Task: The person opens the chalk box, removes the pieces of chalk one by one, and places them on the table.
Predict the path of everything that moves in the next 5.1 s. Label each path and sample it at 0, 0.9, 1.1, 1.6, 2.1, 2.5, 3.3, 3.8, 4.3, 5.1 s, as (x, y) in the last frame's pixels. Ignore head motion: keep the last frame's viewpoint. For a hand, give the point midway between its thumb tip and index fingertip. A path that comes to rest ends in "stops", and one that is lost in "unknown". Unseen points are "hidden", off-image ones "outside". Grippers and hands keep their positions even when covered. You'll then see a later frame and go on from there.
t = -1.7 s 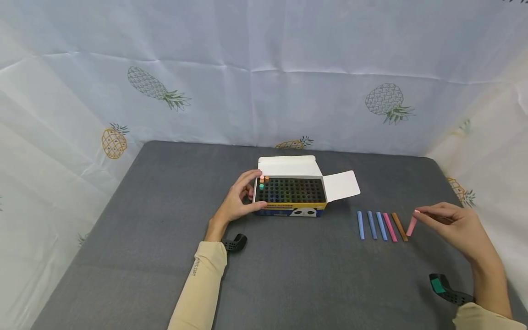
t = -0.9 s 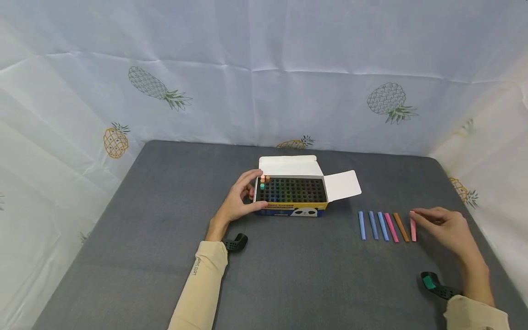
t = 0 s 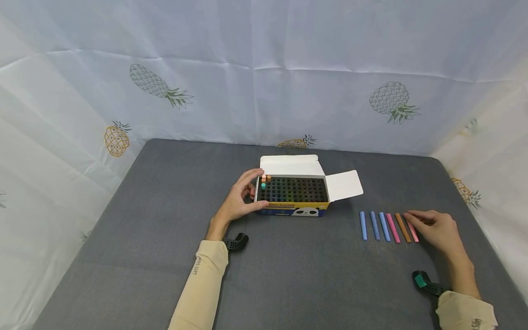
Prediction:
right hand: (410, 218) (414, 196) (408, 187) (366, 167) (303, 168) (273, 177) (267, 179) (267, 179) (267, 175) (267, 167)

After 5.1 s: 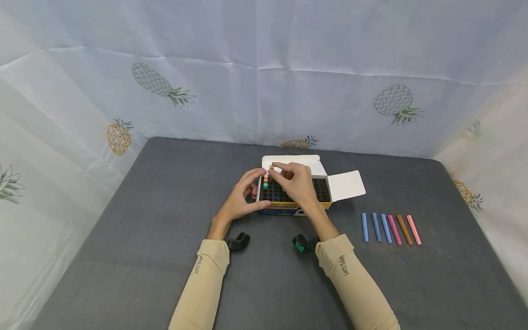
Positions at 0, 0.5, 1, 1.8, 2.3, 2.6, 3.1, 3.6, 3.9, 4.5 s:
brown chalk stick: (271, 171) (274, 173) (290, 172) (334, 184) (371, 196) (397, 207) (422, 227) (429, 236) stops
right hand: (269, 169) (276, 166) (294, 164) (343, 174) (385, 190) (414, 203) (436, 219) (436, 226) (432, 222) (423, 220)

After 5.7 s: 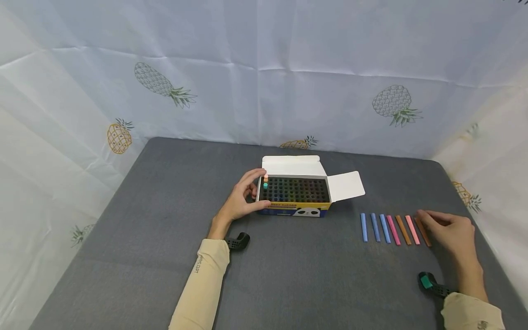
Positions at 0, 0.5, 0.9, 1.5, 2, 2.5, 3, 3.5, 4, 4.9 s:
green chalk stick: (266, 186) (266, 186) (266, 186) (266, 186) (266, 186) (265, 185) (266, 184) (266, 182) (265, 180) (282, 180)
right hand: (425, 217) (420, 195) (397, 180) (333, 174) (285, 183) (266, 189) (265, 188) (265, 183) (264, 178) (288, 173)

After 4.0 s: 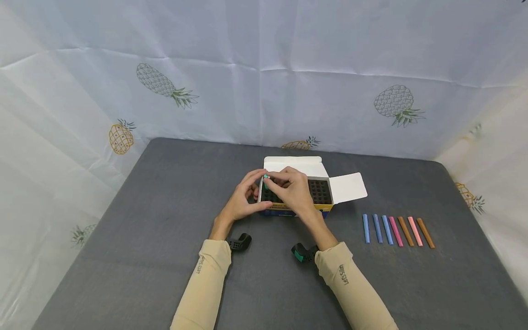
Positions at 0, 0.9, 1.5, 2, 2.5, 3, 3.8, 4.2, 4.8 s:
green chalk stick: (266, 181) (284, 180) (327, 185) (353, 191) (382, 202) (415, 219) (444, 236) (440, 234) (437, 237)
right hand: (265, 178) (289, 174) (336, 179) (364, 186) (398, 197) (431, 212) (457, 226) (444, 222) (433, 223)

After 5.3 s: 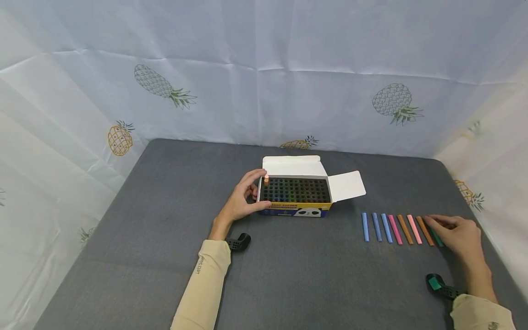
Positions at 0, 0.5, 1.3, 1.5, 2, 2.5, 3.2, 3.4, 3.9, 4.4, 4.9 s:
right hand: (434, 221) (431, 200) (354, 163) (331, 163) (286, 173) (266, 181) (265, 184) (265, 182) (265, 176) (265, 175) (275, 170)

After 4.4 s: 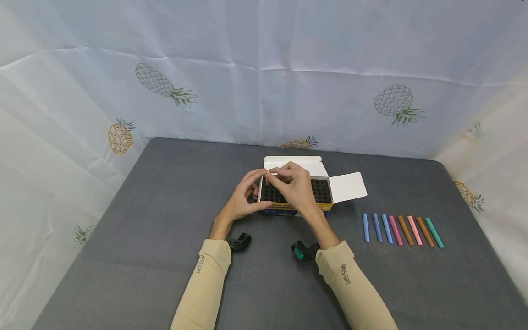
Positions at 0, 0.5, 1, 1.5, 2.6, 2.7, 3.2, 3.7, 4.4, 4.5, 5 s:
brown chalk stick: (268, 176) (274, 180) (296, 178) (320, 178) (388, 190) (392, 192) (420, 206) (446, 223) (447, 234) stops
right hand: (266, 176) (277, 171) (303, 169) (329, 169) (407, 184) (412, 186) (440, 203) (464, 217) (453, 220) (449, 220) (441, 221)

